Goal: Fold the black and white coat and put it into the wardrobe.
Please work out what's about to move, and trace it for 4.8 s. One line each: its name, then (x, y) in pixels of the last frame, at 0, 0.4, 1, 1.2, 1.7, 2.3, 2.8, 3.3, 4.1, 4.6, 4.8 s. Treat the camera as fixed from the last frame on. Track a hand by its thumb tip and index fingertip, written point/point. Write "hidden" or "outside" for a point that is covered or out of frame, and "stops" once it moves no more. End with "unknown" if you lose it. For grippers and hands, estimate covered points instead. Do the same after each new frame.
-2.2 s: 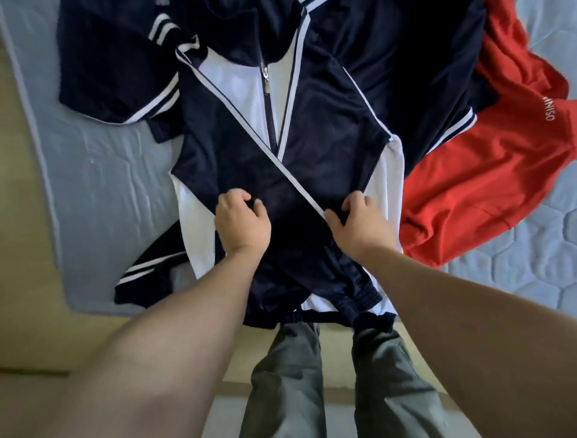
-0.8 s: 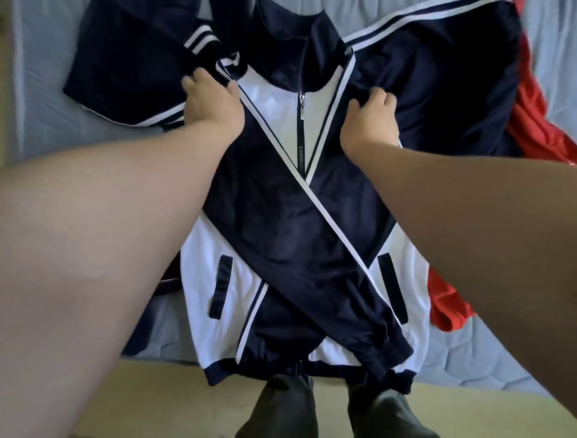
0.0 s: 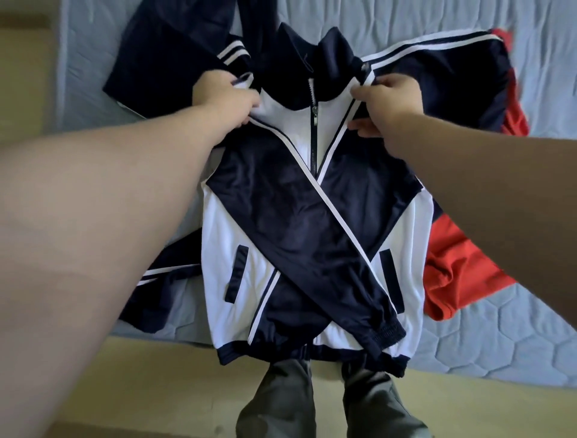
black and white zip coat: (311, 208) (317, 263) (313, 276) (313, 279) (313, 275) (328, 236) (323, 239) (314, 243) (243, 257) (251, 240) (256, 241)
left hand: (250, 100)/(250, 100) (254, 242)/(250, 240) (239, 341)/(244, 325) (242, 317)/(247, 306) (238, 231)/(243, 206) (279, 196)/(278, 166) (415, 306)/(360, 269) (365, 310)/(363, 282) (213, 293)/(216, 283) (220, 239)/(215, 237) (218, 229)/(214, 223)
right hand: (351, 87)/(363, 87) (357, 245)/(363, 239) (353, 353)/(347, 331) (352, 344)/(351, 329) (394, 244)/(392, 215) (422, 197)/(439, 160) (408, 211)/(422, 221) (411, 211)/(414, 223) (204, 220)/(213, 189) (283, 239)/(300, 242) (293, 236)/(301, 241)

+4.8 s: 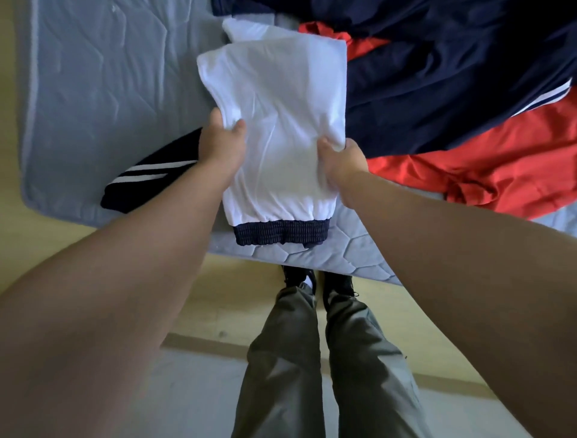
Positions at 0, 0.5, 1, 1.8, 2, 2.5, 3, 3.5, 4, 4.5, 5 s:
black and white zip coat: (279, 140) (287, 136) (290, 133) (287, 127) (288, 127) (299, 118) (344, 224) (309, 182) (309, 176) (310, 189) hidden
left hand: (238, 118)/(231, 115) (240, 50)/(229, 66) (240, 40)/(236, 39) (260, 135)/(254, 126) (259, 129)/(253, 118) (258, 105)/(204, 47) (284, 248)/(277, 194) (292, 173)/(256, 174) (286, 181)/(267, 161) (288, 200)/(287, 208) unknown
right hand: (325, 136)/(330, 147) (330, 130)/(344, 134) (358, 57)/(346, 56) (318, 128)/(323, 139) (317, 144)/(322, 148) (347, 138)/(398, 76) (445, 197)/(432, 191) (343, 159)/(380, 139) (332, 178)/(360, 160) (331, 198)/(339, 197) unknown

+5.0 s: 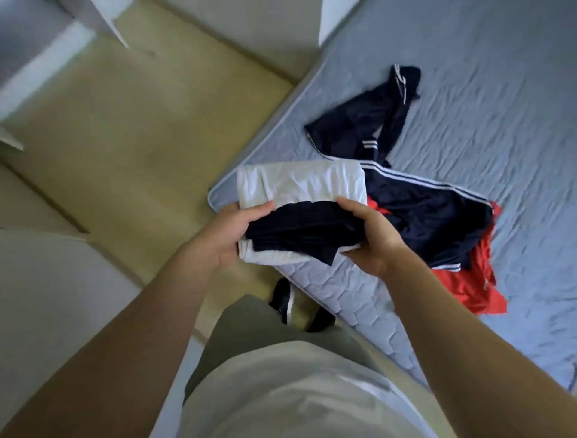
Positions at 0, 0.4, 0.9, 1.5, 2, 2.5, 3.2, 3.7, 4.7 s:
black and white zip coat: (302, 212) (40, 80) outside outside outside outside outside outside hidden
left hand: (275, 205)/(277, 205) outside/(33, 91) outside outside outside outside outside outside outside
right hand: (333, 203)/(327, 209) outside/(96, 54) outside outside outside outside outside outside outside

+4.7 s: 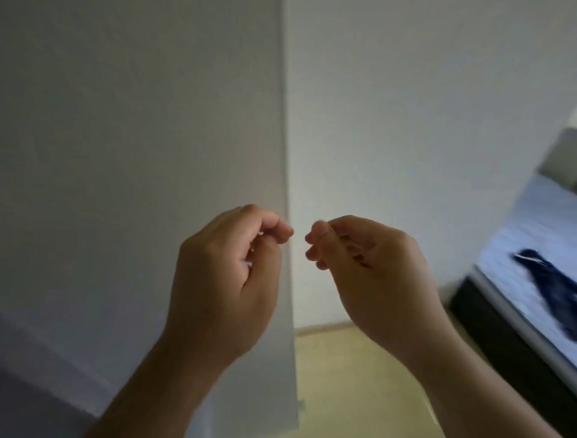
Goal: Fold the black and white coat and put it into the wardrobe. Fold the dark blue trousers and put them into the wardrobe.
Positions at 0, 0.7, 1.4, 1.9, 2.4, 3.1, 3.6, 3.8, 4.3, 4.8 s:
left hand: (263, 233)/(286, 236) outside outside outside outside outside outside outside outside outside
right hand: (321, 225)/(306, 244) outside outside outside outside outside outside outside outside outside

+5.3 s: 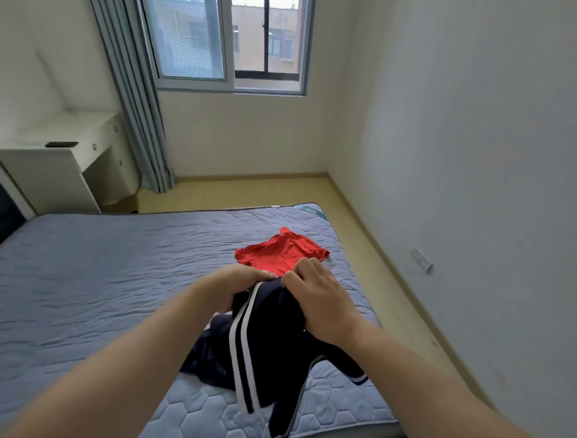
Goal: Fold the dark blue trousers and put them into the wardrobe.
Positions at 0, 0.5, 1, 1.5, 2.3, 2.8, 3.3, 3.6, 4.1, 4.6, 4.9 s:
dark blue trousers with white stripes: (275, 343) (268, 318) (282, 322) (272, 307) (291, 242) (275, 246) (276, 248) (291, 250) (300, 242) (328, 230) (349, 235)
left hand: (280, 277)/(278, 290) (288, 242)/(284, 245) (246, 247)/(259, 226) (258, 191)/(266, 185) (231, 101)/(229, 87) (226, 118)/(250, 126) (262, 121)/(266, 136) (261, 157)/(265, 146) (313, 131)/(310, 118) (357, 97)/(363, 81) (390, 105)/(391, 70)
right hand: (304, 304)/(291, 285) (314, 285)/(321, 248) (286, 258)/(290, 247) (290, 249)/(304, 236) (309, 126)/(308, 117) (340, 142)/(289, 149) (290, 135)/(308, 132) (297, 132)/(314, 134) (341, 135)/(359, 131) (391, 105)/(403, 78) (421, 107)/(416, 95)

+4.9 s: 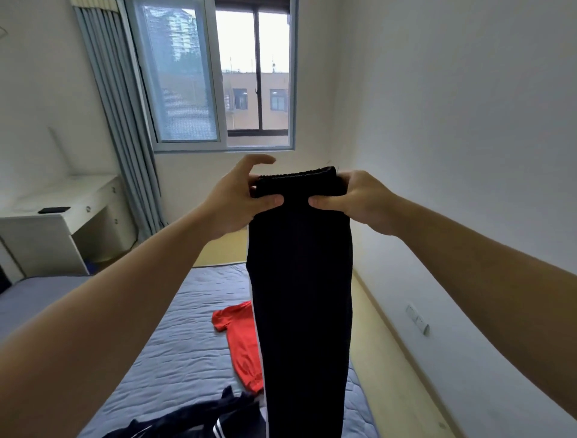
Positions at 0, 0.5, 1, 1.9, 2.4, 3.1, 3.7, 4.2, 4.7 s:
dark blue trousers with white stripes: (302, 312) (358, 310) (361, 298) (329, 212) (335, 225) (373, 395) outside (356, 398) (331, 403)
left hand: (281, 200)/(278, 167) (331, 202)/(327, 199) (329, 193)/(330, 196) (300, 167)/(299, 160) (317, 224)/(316, 214) outside outside (349, 407)/(342, 400) (310, 371)/(303, 371)
right hand: (311, 203)/(309, 189) (366, 212)/(360, 195) (371, 205)/(363, 204) (319, 167)/(318, 161) (343, 217)/(341, 211) outside outside (372, 398)/(360, 392) (325, 369)/(319, 365)

